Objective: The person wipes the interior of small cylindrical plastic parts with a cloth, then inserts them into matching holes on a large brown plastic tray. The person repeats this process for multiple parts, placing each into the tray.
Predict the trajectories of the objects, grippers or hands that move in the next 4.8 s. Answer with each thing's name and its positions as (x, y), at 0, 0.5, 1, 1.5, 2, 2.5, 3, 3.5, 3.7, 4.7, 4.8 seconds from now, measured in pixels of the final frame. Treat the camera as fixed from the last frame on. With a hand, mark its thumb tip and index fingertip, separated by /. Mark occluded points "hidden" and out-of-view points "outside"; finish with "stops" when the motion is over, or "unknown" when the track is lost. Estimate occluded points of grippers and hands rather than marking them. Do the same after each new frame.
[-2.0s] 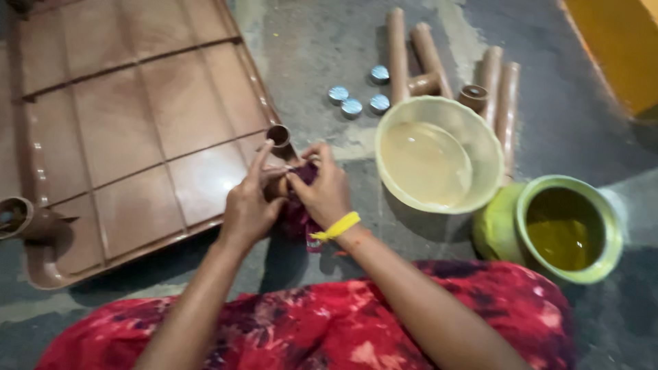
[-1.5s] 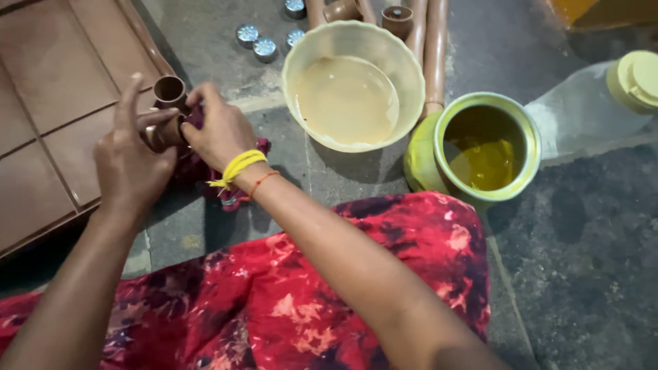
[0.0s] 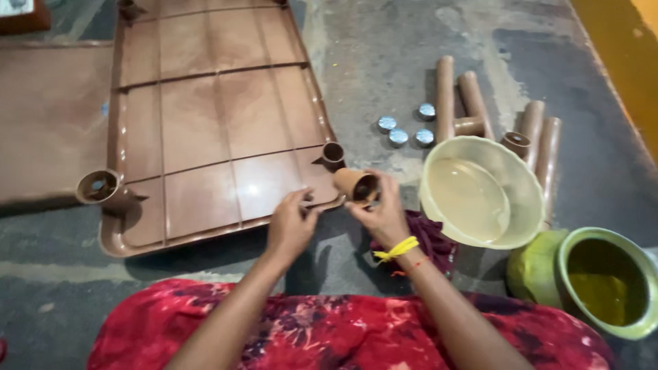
short brown tapered plastic foot: (357, 185) (361, 190) (340, 231) (319, 267) (234, 299) (287, 215) (274, 194) (268, 199) (273, 201) stops
large brown ribbed plastic tray: (221, 108) (221, 108) (219, 111) (219, 103) (236, 105) (238, 102) (220, 105) (212, 105) (212, 109) (222, 126) (222, 126)
left hand: (320, 209)/(312, 191) (294, 202)/(280, 193) (273, 214)/(262, 225) (245, 227)/(214, 222) (173, 191)/(163, 183) (194, 194)/(144, 207) (210, 206)/(153, 212) (204, 209)/(159, 213) (201, 211)/(155, 216) (283, 219)/(275, 185) (279, 225)/(277, 189)
right hand: (350, 204)/(369, 171) (365, 197)/(378, 176) (340, 242)/(341, 214) (321, 279)/(322, 246) (231, 322)/(240, 267) (276, 227)/(290, 198) (270, 211)/(273, 171) (263, 217)/(269, 179) (270, 223)/(278, 179) (317, 225)/(296, 187) (317, 226)/(296, 188)

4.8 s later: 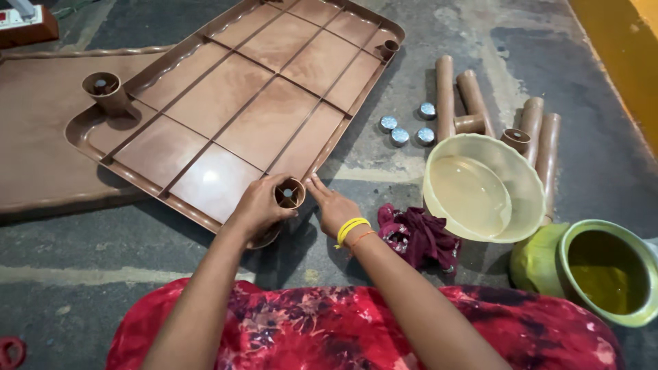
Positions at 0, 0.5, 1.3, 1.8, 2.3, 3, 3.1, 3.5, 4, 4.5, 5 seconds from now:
left hand: (295, 216)/(291, 181) (293, 217)/(295, 180) (320, 206)/(287, 169) (302, 215)/(299, 175) (290, 218)/(297, 179) (303, 210)/(304, 174) (305, 202)/(277, 159) (298, 212)/(294, 179) (306, 199)/(290, 176) (310, 196)/(280, 175) (309, 200)/(265, 167)

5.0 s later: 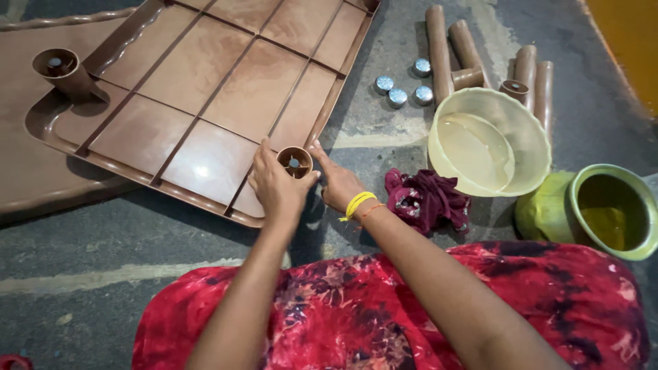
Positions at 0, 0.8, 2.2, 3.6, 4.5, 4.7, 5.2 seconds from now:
short brown tapered plastic foot: (294, 163) (295, 162) (291, 164) (291, 163) (288, 156) (277, 166) (274, 172)
left hand: (315, 172)/(265, 140) (303, 179)/(294, 147) (300, 178)/(275, 134) (303, 181)/(281, 155) (203, 187)/(187, 186) (204, 188)/(189, 188) (205, 189)/(183, 192)
right hand: (328, 188)/(311, 146) (327, 186)/(312, 142) (325, 189)/(307, 146) (325, 186)/(308, 145) (267, 160)/(291, 142) (288, 188)/(266, 167) (271, 182)/(260, 150)

